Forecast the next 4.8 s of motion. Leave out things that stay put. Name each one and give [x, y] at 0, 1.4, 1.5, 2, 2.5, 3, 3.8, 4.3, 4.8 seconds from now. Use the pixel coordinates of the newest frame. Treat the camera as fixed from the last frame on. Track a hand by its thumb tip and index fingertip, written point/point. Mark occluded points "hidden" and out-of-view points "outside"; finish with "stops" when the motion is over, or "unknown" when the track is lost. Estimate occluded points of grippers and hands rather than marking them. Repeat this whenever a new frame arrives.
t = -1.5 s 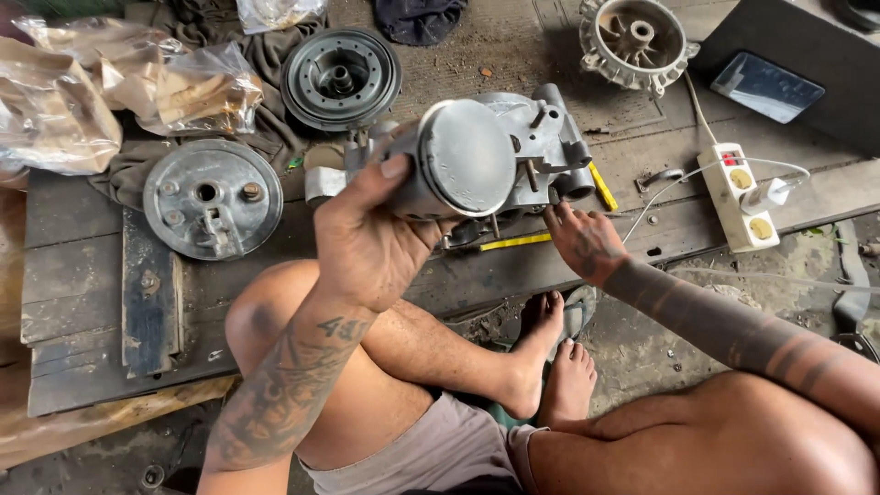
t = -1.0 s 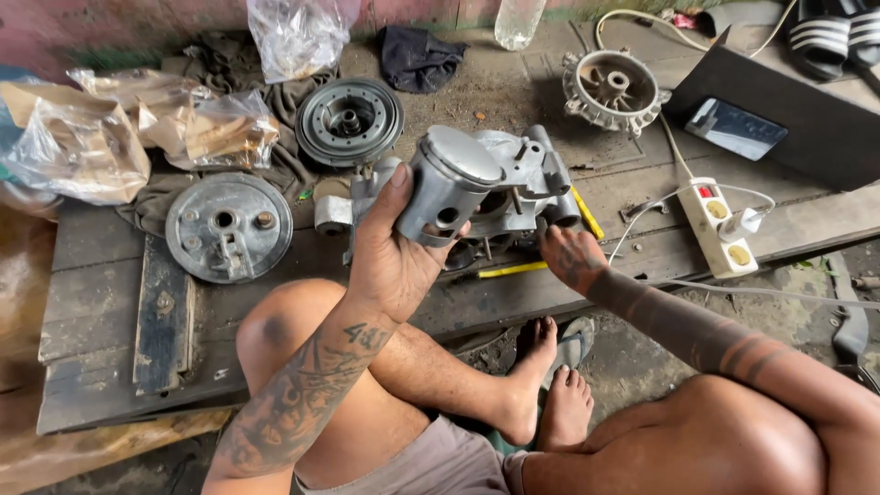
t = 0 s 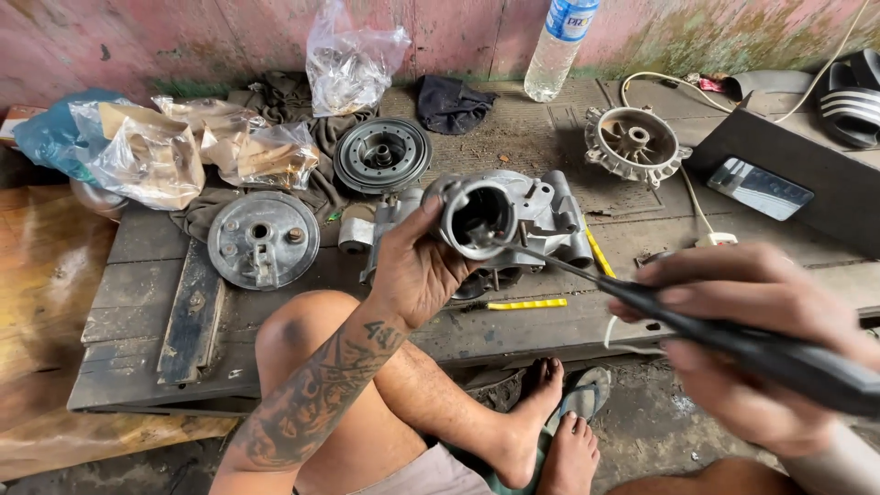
gray metal piston: [472, 216] [480, 244] [484, 246] [495, 247] [509, 264] [528, 329] [546, 389] [496, 345] [492, 343]
black-handled screwdriver: [715, 337] [611, 372] [614, 391] [611, 376] [628, 362] [625, 455] [623, 487] [594, 449] [612, 423]
left hand: [428, 203]/[461, 194] [460, 246]/[488, 193] [461, 244]/[491, 194] [475, 238]/[504, 204] [490, 251]/[521, 222] [512, 314]/[546, 282] [521, 375]/[568, 359] [466, 340]/[505, 308] [460, 343]/[496, 305]
right hand: [681, 351]/[678, 303] [570, 358]/[569, 334] [573, 362]/[568, 337] [575, 356]/[574, 326] [598, 358]/[598, 333] [582, 427]/[593, 405] [618, 485]/[584, 448] [564, 417]/[538, 388] [575, 405]/[554, 375]

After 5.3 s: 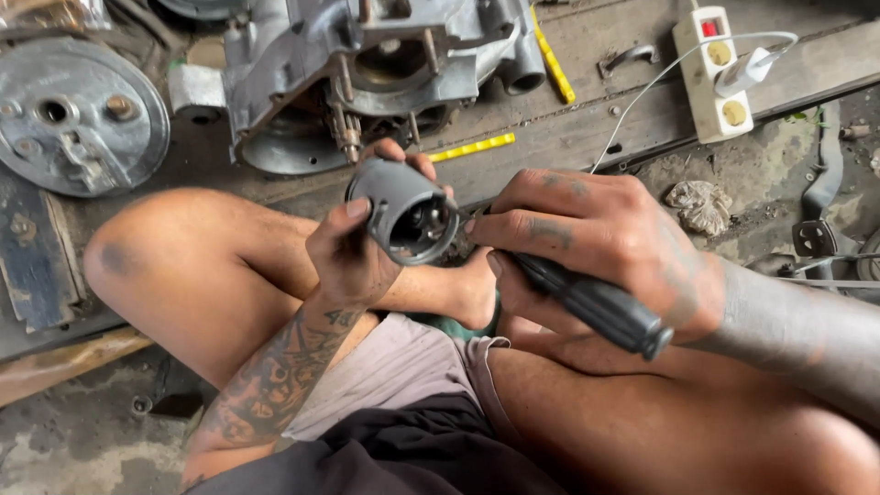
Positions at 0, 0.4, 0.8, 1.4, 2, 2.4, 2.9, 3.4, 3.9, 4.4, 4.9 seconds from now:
gray metal piston: [403, 212] [399, 212] [390, 209] [398, 215] [395, 210] [392, 211] stops
black-handled screwdriver: [571, 292] [528, 319] [562, 311] [540, 328] [534, 290] [516, 329] [520, 337] [531, 331] [523, 339] [531, 309] [535, 327]
left hand: [361, 209]/[394, 159] [362, 209]/[388, 154] [352, 210]/[379, 154] [362, 215]/[387, 154] [362, 215]/[379, 153] [354, 213]/[378, 153] stops
right hand: [507, 301]/[472, 251] [479, 295]/[455, 275] [487, 288]/[461, 259] [483, 304]/[454, 274] [486, 283]/[448, 245] [472, 305]/[443, 260] [472, 319]/[438, 267] [486, 322]/[454, 265] [475, 324]/[441, 271] [488, 318]/[452, 254] [492, 331]/[457, 257]

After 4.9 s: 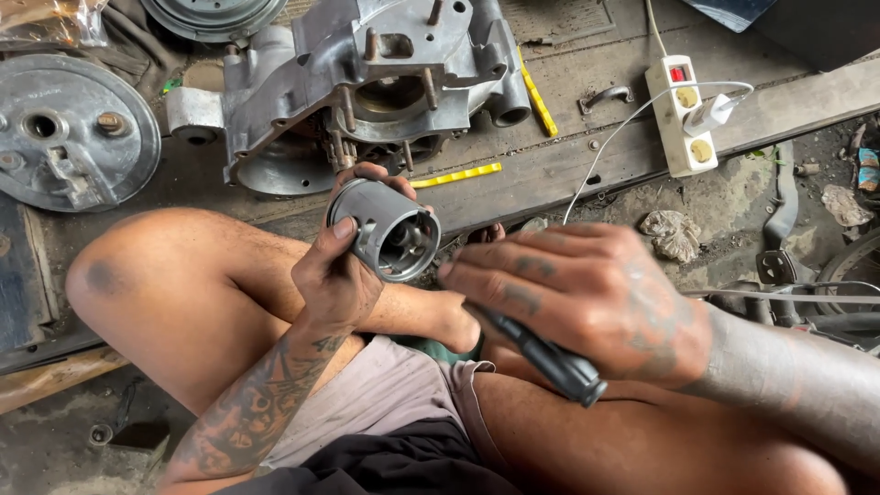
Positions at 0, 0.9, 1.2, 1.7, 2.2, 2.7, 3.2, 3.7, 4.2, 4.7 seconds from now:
black-handled screwdriver: [527, 341] [529, 331] [526, 316] [526, 306] [516, 312] [523, 328] [537, 328] [525, 347] [531, 341] [522, 348]
left hand: [350, 229]/[375, 176] [335, 218]/[378, 175] [335, 212]/[379, 175] [340, 209]/[385, 175] [336, 205]/[383, 172] [337, 193]/[391, 175] [343, 193]/[396, 179] [344, 193]/[394, 176] stops
right hand: [487, 345]/[457, 274] [488, 327]/[457, 256] [490, 329]/[458, 260] [485, 319]/[454, 259] [484, 332]/[452, 262] [482, 330]/[454, 270] [485, 338]/[460, 276] [479, 335]/[458, 283] [480, 326]/[457, 282] [474, 334]/[453, 281]

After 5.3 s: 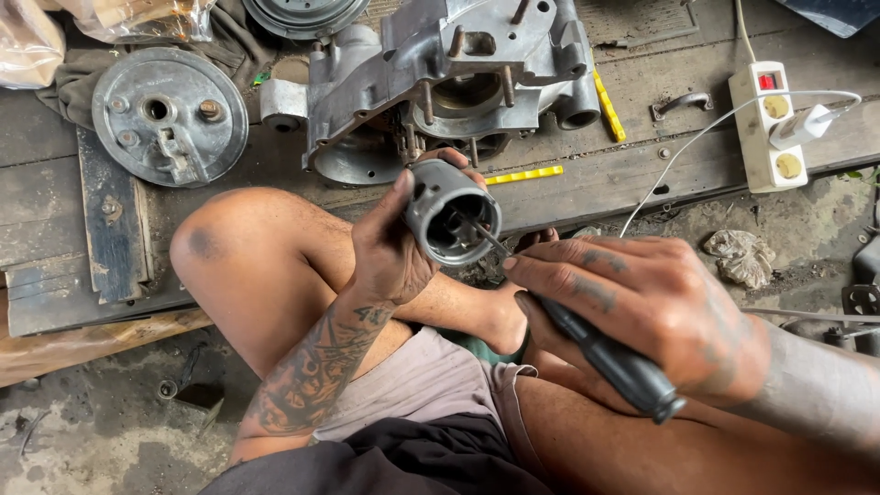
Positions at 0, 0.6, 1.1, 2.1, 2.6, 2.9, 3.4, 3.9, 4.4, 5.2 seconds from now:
gray metal piston: [452, 212] [453, 217] [452, 212] [463, 219] [467, 227] [463, 223] [459, 214] [467, 218] stops
black-handled screwdriver: [586, 338] [601, 334] [572, 350] [598, 348] [620, 339] [620, 334] [588, 343] [601, 335] [606, 344] [604, 348]
left hand: [406, 175]/[454, 159] [409, 179]/[462, 163] [409, 172]/[461, 158] [420, 169]/[474, 173] [428, 171]/[486, 183] [426, 171]/[483, 179] [419, 168]/[468, 162] [431, 174]/[476, 171] stops
right hand: [531, 327]/[518, 266] [537, 325]/[526, 269] [524, 327]/[512, 280] [556, 349]/[527, 296] [567, 338]/[535, 288] [569, 332]/[543, 281] [541, 336]/[527, 284] [549, 327]/[536, 284] stops

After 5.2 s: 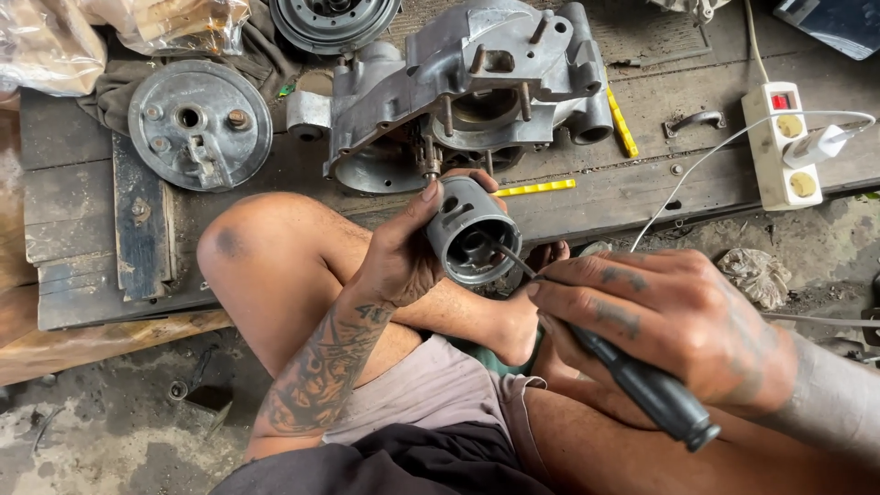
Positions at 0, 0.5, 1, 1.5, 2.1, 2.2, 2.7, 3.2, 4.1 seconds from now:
gray metal piston: [473, 230] [458, 217] [470, 229] [453, 223] [457, 227] [461, 227] [460, 216] stops
black-handled screwdriver: [609, 355] [568, 358] [612, 349] [585, 352] [598, 358] [612, 354] [577, 360] [609, 355] [611, 338]
left hand: [435, 186]/[482, 180] [415, 176]/[464, 167] [433, 187]/[479, 177] [412, 175]/[467, 173] [418, 180]/[471, 175] [423, 182]/[476, 178] [423, 177]/[467, 165] [427, 181]/[474, 170] [428, 184]/[472, 171]
right hand: [556, 332]/[541, 296] [538, 348]/[522, 290] [552, 338]/[539, 291] [550, 342]/[528, 294] [558, 331]/[535, 297] [563, 326]/[542, 297] [542, 341]/[527, 296] [549, 328]/[537, 292] [549, 338]/[538, 288]

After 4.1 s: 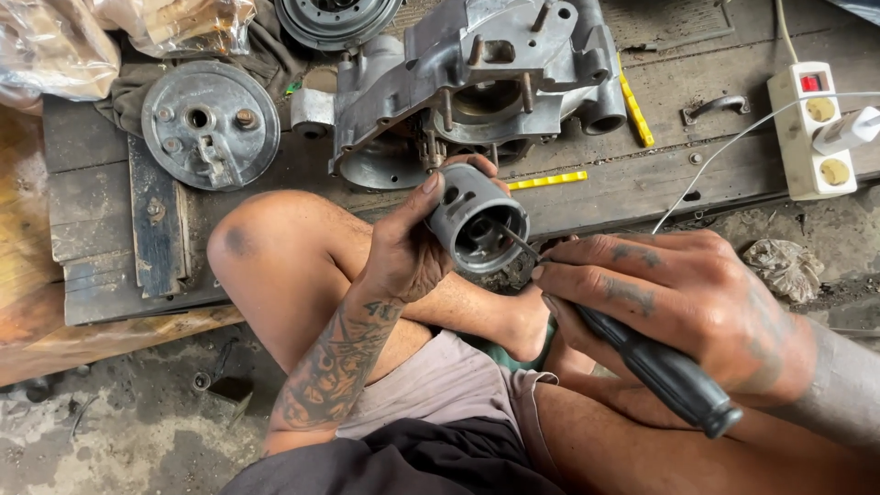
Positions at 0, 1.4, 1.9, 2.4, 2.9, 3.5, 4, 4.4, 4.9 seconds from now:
black-handled screwdriver: [623, 338] [594, 358] [584, 361] [610, 342] [639, 304] [605, 322] [589, 327] [598, 363] [632, 323]
left hand: [437, 181]/[483, 167] [426, 175]/[477, 162] [434, 177]/[478, 158] [425, 180]/[477, 163] [430, 185]/[480, 164] [415, 190]/[464, 161] [409, 195]/[452, 158] [448, 208]/[478, 149] [452, 203]/[494, 166]
right hand: [558, 338]/[546, 286] [554, 333]/[536, 294] [548, 332]/[535, 296] [554, 331]/[544, 282] [565, 297]/[558, 268] [549, 299]/[535, 274] [544, 328]/[526, 298] [561, 317]/[545, 275] [597, 315]/[578, 272]

